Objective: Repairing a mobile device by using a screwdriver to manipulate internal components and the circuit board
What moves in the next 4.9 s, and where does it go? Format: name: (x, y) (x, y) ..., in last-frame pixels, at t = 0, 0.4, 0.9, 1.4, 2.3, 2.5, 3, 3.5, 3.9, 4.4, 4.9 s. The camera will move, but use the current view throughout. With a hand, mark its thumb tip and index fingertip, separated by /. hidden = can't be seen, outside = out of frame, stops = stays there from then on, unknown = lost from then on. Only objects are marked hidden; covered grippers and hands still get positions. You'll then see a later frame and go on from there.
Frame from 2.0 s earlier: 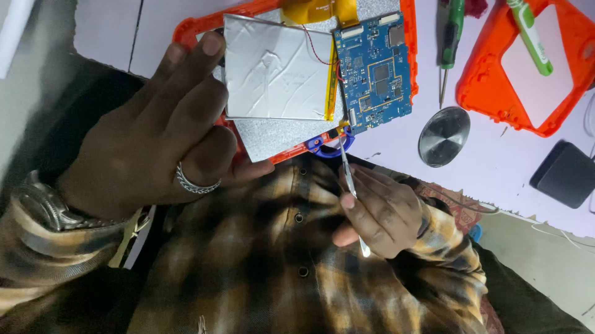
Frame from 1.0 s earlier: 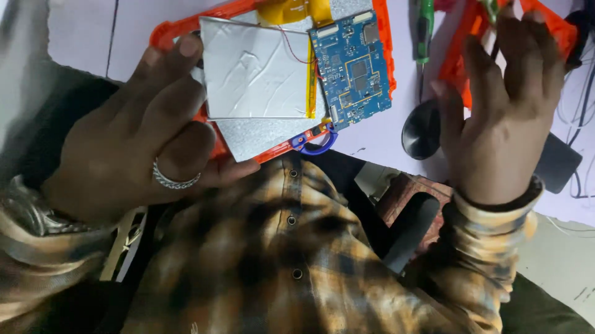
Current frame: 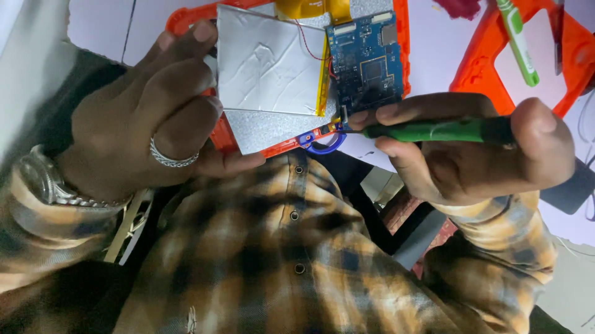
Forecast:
green screwdriver: (428, 131) (426, 150) (399, 165) (398, 157) (383, 171) (399, 165) (403, 159) (422, 158) (439, 166) (393, 158) (393, 158)
silver battery: (271, 63) (272, 69) (267, 75) (266, 67) (262, 77) (260, 72) (260, 65) stops
open orange tablet housing: (290, 67) (290, 71) (290, 72) (287, 68) (286, 79) (284, 73) (284, 74) (287, 69) (284, 68) stops
left hand: (272, 162)/(209, 104) (269, 166)/(207, 113) (268, 172)/(201, 130) (268, 164)/(190, 129) (262, 204)/(207, 121) (262, 192)/(208, 114) (313, 142)/(314, 138) (316, 134)/(319, 127) (305, 125)/(300, 133) (284, 129)/(277, 133) (282, 134)/(283, 125)
right hand: (533, 67)/(394, 137) (522, 124)/(387, 140) (403, 203)/(426, 173) (381, 196)/(425, 156) (387, 207)/(425, 182) (413, 195)/(429, 163) (411, 177)/(429, 160) (428, 156)/(459, 144) (434, 174)/(460, 196) (409, 153)/(445, 149) (410, 155)/(442, 150)

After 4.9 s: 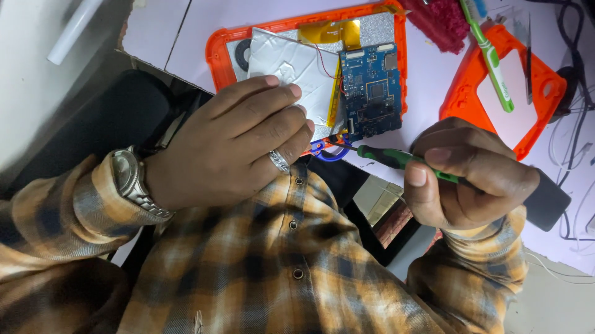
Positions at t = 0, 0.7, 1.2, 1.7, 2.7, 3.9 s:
green screwdriver: (403, 161) (399, 163) (395, 166) (391, 167) (401, 163) (412, 177)
right hand: (415, 160)/(443, 156) (413, 167)/(441, 159) (400, 183)/(428, 177) (368, 206)/(402, 163) (405, 181)/(420, 155) (431, 204)/(493, 197)

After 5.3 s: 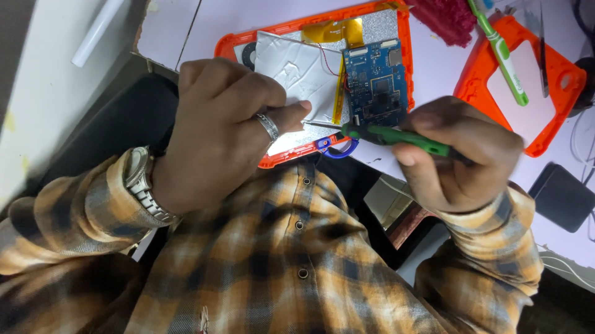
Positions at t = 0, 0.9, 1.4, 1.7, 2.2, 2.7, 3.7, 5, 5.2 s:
green screwdriver: (398, 137) (437, 139) (434, 152) (441, 140) (451, 122) (454, 117) (445, 118) (386, 146) (388, 148)
left hand: (300, 114)/(303, 112) (296, 124)/(289, 131) (302, 121)/(280, 133) (285, 116)/(278, 141) (283, 163)/(281, 158) (284, 168)/(279, 168) (279, 162)/(276, 166) (282, 170)/(278, 177) (284, 169)/(280, 177)
right hand: (405, 152)/(421, 127) (455, 131)/(494, 119) (402, 148)/(394, 137) (339, 157)/(367, 145) (329, 153)/(352, 134) (336, 146)/(343, 127) (336, 135)/(349, 131) (354, 133)/(355, 129) (348, 147)/(356, 128)

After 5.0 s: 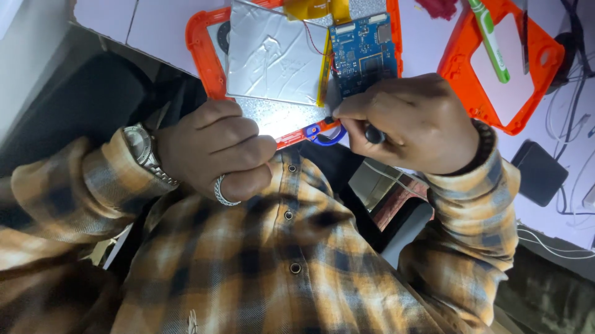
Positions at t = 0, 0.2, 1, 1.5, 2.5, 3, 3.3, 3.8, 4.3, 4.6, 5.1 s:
green screwdriver: (375, 133) (376, 134) (376, 131) (370, 131) (378, 136) (406, 118) (437, 126) (411, 96) (399, 117) (387, 122) (381, 122)
left hand: (265, 162)/(260, 170) (266, 161)/(263, 170) (264, 162)/(265, 169) (270, 158)/(268, 167) (272, 164)/(270, 167) (273, 155)/(266, 165) (272, 154)/(263, 169) (171, 59)/(177, 39) (321, 159)/(310, 115) (304, 108)/(295, 121) (328, 97)/(314, 105)
right hand: (340, 119)/(342, 115) (334, 134)/(343, 114) (335, 133)/(343, 114) (340, 125)/(339, 115) (344, 133)/(346, 125) (359, 122)/(356, 106) (376, 146)/(385, 112) (367, 91)/(387, 67) (359, 122)/(367, 95) (358, 128)/(366, 102) (338, 132)/(348, 97)

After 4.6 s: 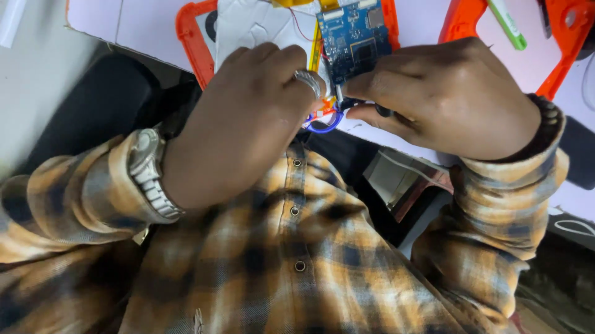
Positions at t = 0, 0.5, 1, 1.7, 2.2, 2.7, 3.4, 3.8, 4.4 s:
green screwdriver: (384, 109) (377, 109) (369, 109) (374, 113) (384, 102) (384, 101) (474, 71) (481, 76) (484, 85)
left hand: (296, 100)/(287, 114) (317, 86)/(304, 95) (310, 100)/(303, 96) (294, 110)/(289, 130) (296, 101)/(292, 114) (313, 87)/(292, 103) (297, 96)/(288, 117) (285, 98)/(282, 133) (309, 105)/(305, 111)
right hand: (353, 118)/(361, 90) (332, 122)/(341, 85) (333, 107)/(342, 91) (339, 128)/(338, 94) (353, 96)/(350, 82) (349, 104)/(351, 80) (367, 146)/(338, 124) (380, 142)/(343, 123) (398, 148)/(343, 128)

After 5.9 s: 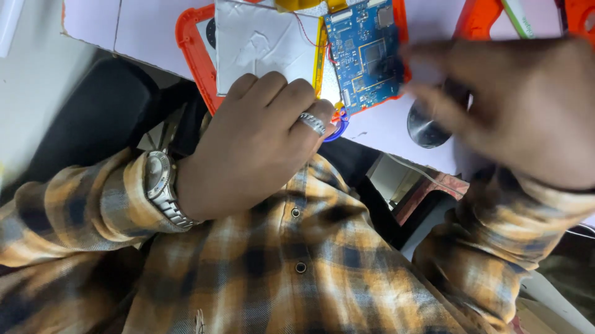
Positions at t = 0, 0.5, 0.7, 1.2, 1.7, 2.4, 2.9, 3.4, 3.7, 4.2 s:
green screwdriver: (456, 93) (435, 65) (433, 60) (433, 45) (440, 46) (441, 46) (428, 48) hidden hidden hidden
silver battery: (269, 51) (277, 51) (274, 49) (268, 54) (256, 67) (254, 74) (264, 76) (261, 76) (266, 75) (273, 67)
blue circuit board: (364, 56) (371, 57) (370, 55) (370, 54) (377, 44) (374, 46) (370, 44) stops
left hand: (325, 111)/(316, 113) (250, 148)/(231, 57) (255, 145)/(222, 38) (260, 133)/outside (259, 124)/(198, 19) (265, 131)/(183, 30) (259, 135)/(195, 27) (248, 141)/(186, 23) (254, 137)/(185, 29) (315, 181)/(316, 92)
right hand: (408, 101)/(405, 50) (385, 116)/outside (385, 114)/outside (390, 113)/outside (390, 103)/outside (395, 102)/outside (392, 99)/outside (391, 99)/outside (392, 102)/outside (394, 99)/(389, 6)

